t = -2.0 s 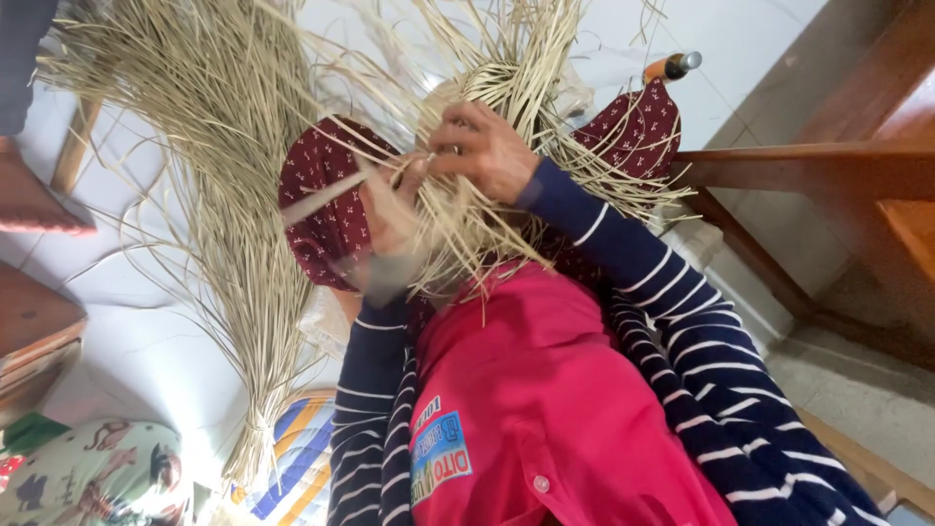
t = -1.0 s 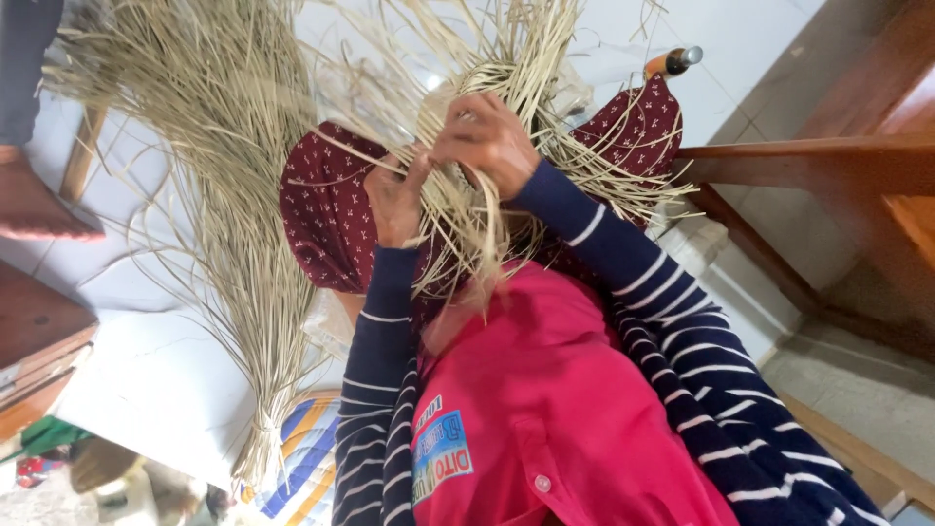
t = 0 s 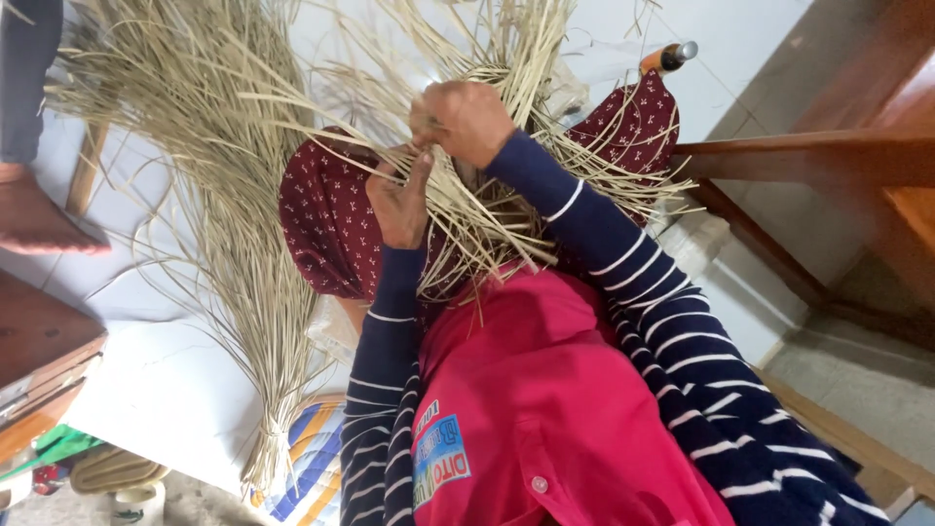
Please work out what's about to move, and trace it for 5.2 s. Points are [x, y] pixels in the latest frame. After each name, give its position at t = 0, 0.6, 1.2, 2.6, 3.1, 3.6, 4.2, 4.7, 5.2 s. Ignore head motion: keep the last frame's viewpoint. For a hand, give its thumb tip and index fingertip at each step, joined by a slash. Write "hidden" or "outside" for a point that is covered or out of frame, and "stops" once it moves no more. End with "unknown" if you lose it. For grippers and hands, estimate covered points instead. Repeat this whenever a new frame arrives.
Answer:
left hand: [429, 153]/[429, 148] [434, 148]/[432, 145] [436, 140]/[418, 144] [449, 132]/[446, 133] [447, 135]/[440, 149] [448, 134]/[416, 139] [446, 128]/[431, 119] [461, 127]/[432, 157] [447, 141]/[435, 154]
right hand: [425, 151]/[450, 147] [437, 119]/[430, 123] [440, 113]/[432, 117] [454, 127]/[458, 133] [467, 121]/[468, 114] [465, 130]/[464, 117] [469, 128]/[463, 123] unknown

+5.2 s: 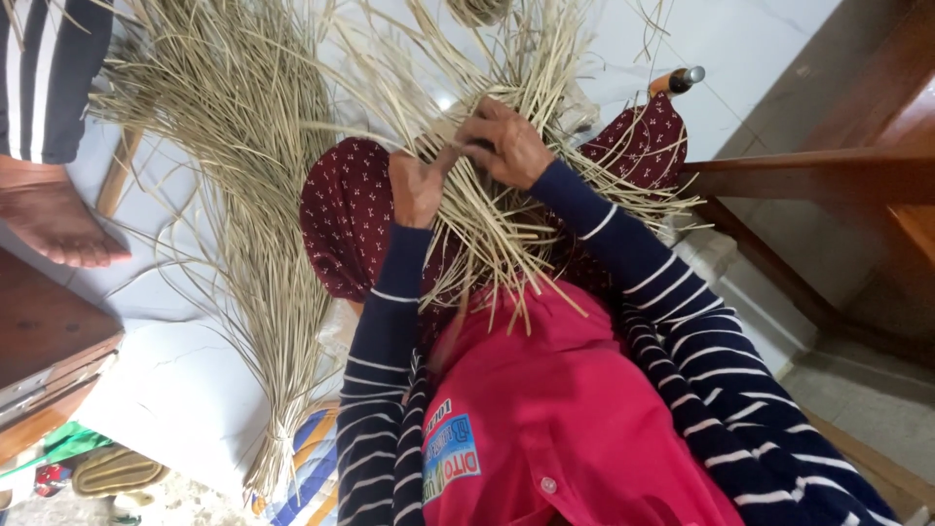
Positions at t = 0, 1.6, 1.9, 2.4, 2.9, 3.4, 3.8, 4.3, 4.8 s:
partly woven straw basket: [479, 164] [477, 165] [464, 163] [453, 174] [462, 169] [469, 169] stops
left hand: [463, 151]/[451, 164] [413, 197]/[408, 195] [414, 197]/[413, 201] [414, 196]/[415, 194] [411, 192]/[418, 190] [416, 189]/[418, 181] [411, 191]/[418, 192] [417, 185]/[417, 183] [427, 185]/[431, 181]
right hand: [461, 150]/[465, 144] [461, 167]/[444, 157] [442, 176]/[426, 173] [410, 175]/[410, 172] [425, 193]/[425, 173] [406, 178]/[428, 158] [417, 180]/[431, 174] [400, 172]/[425, 158] [410, 162]/[419, 155]

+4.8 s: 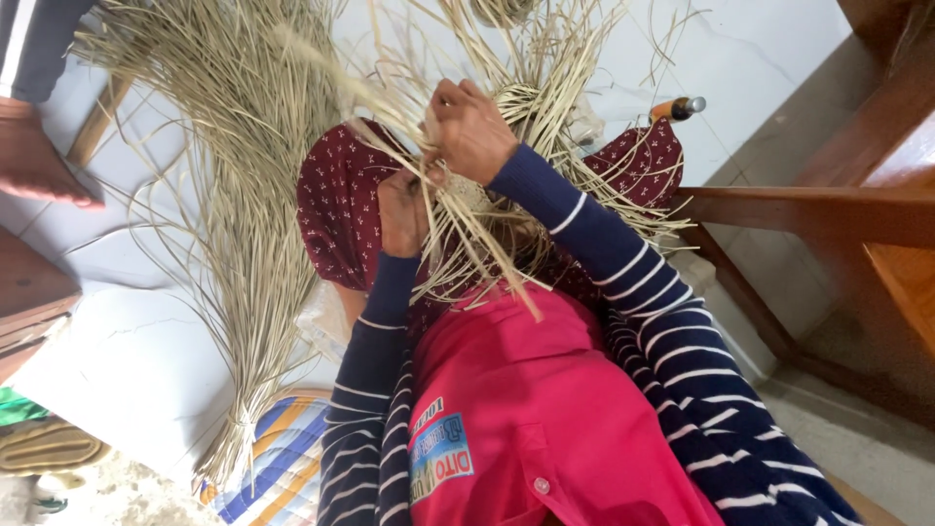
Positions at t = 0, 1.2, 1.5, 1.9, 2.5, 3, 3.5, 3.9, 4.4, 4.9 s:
left hand: [439, 172]/[443, 168] [446, 161]/[446, 166] [445, 159]/[439, 157] [450, 151]/[445, 167] [458, 149]/[454, 143] [463, 145]/[445, 151] [458, 146]/[446, 172] [463, 141]/[446, 161] [471, 135]/[473, 134] [474, 138]/[428, 122]
right hand: [425, 146]/[435, 140] [452, 174]/[449, 161] [432, 142]/[447, 139] [457, 143]/[458, 150] [463, 128]/[459, 134] [465, 145]/[463, 122] [453, 130]/[464, 118] [462, 116]/[468, 121] [459, 134]/[479, 135] [460, 100]/[477, 98]

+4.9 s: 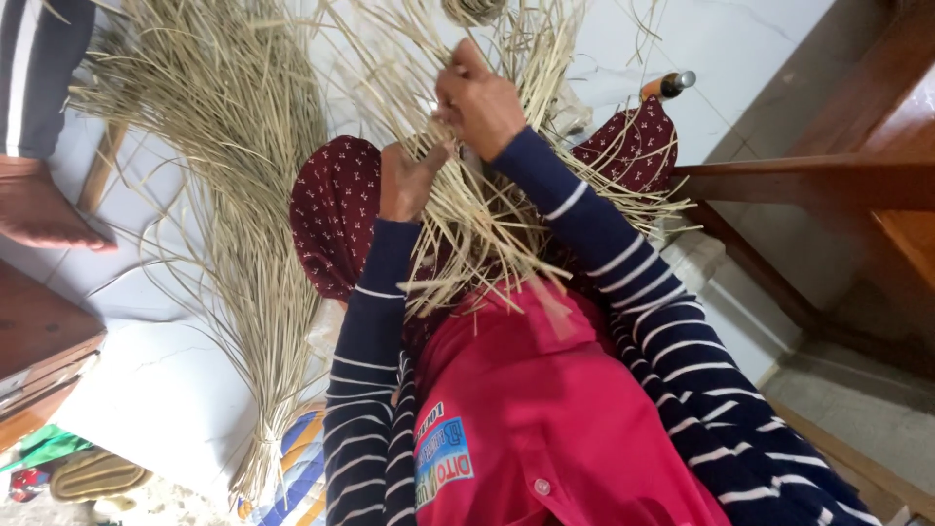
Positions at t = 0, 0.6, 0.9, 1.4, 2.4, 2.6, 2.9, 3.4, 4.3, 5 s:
left hand: [450, 141]/[407, 129] [452, 144]/[436, 138] [463, 141]/[437, 170] [355, 121]/[387, 138] [427, 214]/[439, 208] [427, 223]/[432, 216] [392, 210]/[387, 212] [390, 206]/[384, 200] [407, 159]/[414, 159] [312, 204]/[315, 195]
right hand: [431, 105]/[447, 101] [444, 138]/[455, 130] [462, 174]/[453, 172] [484, 258]/[493, 279] [505, 227]/[486, 238] [500, 222]/[482, 235] [492, 222]/[475, 232] [469, 217]/[447, 203] [538, 287]/[518, 284] outside

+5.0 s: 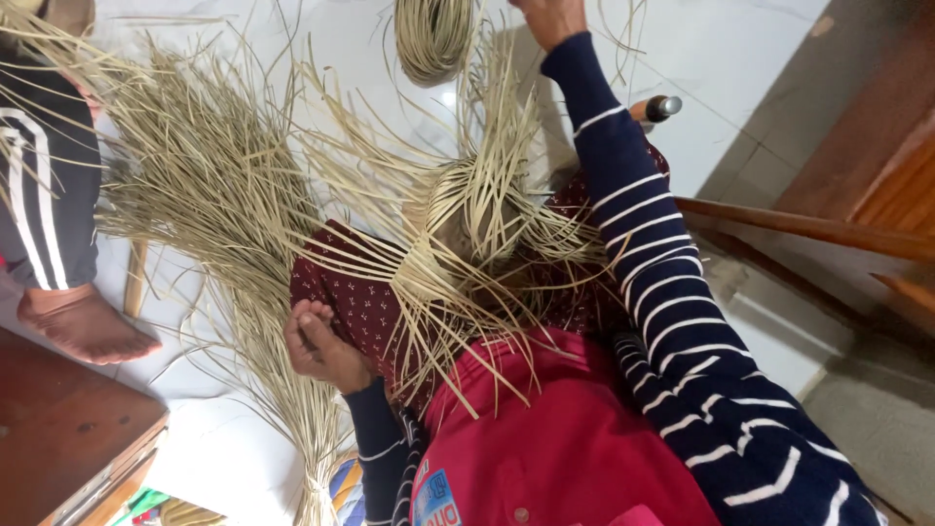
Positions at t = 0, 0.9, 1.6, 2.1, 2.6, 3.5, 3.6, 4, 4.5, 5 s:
single straw strand: hidden [535, 71] [346, 380] [586, 224] [525, 177] [491, 162] [403, 258] [382, 286] hidden hidden
left hand: [303, 317]/[306, 307] [312, 312]/[313, 302] [351, 399]/[348, 349] [243, 341]/[245, 349] [213, 373]/[231, 358] [378, 295]/[382, 293] [391, 285]/[396, 282] [334, 327]/[343, 321] [386, 313]/[373, 292] [399, 273]/[401, 269]
right hand: [541, 2]/[550, 14] [493, 33]/[492, 32] [391, 351]/[366, 373] [611, 354]/[588, 274] [618, 125]/[574, 93] [572, 114]/[564, 106] [423, 228]/[427, 237] [403, 266]/[409, 266] [400, 274]/[410, 268] [433, 242]/[438, 238]

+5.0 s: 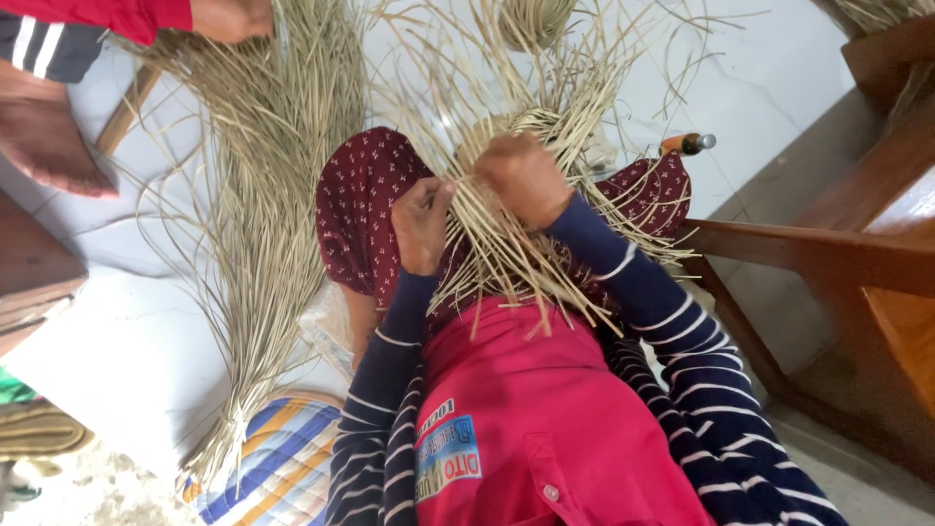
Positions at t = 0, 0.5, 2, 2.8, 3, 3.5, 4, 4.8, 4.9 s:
left hand: [453, 183]/[453, 182] [445, 181]/[438, 179] [453, 176]/[451, 179] [466, 173]/[467, 173] [468, 168]/[469, 169] [461, 169]/[462, 175] [461, 172]/[464, 169] [483, 159]/[473, 158] [490, 154]/[491, 155]
right hand: [488, 171]/[494, 168] [464, 193]/[450, 179] [460, 188]/[459, 181] [452, 155]/[462, 137] [463, 165]/[460, 145] [471, 143]/[455, 133] [479, 174]/[473, 163] [467, 146]/[482, 144] [477, 153]/[487, 148]

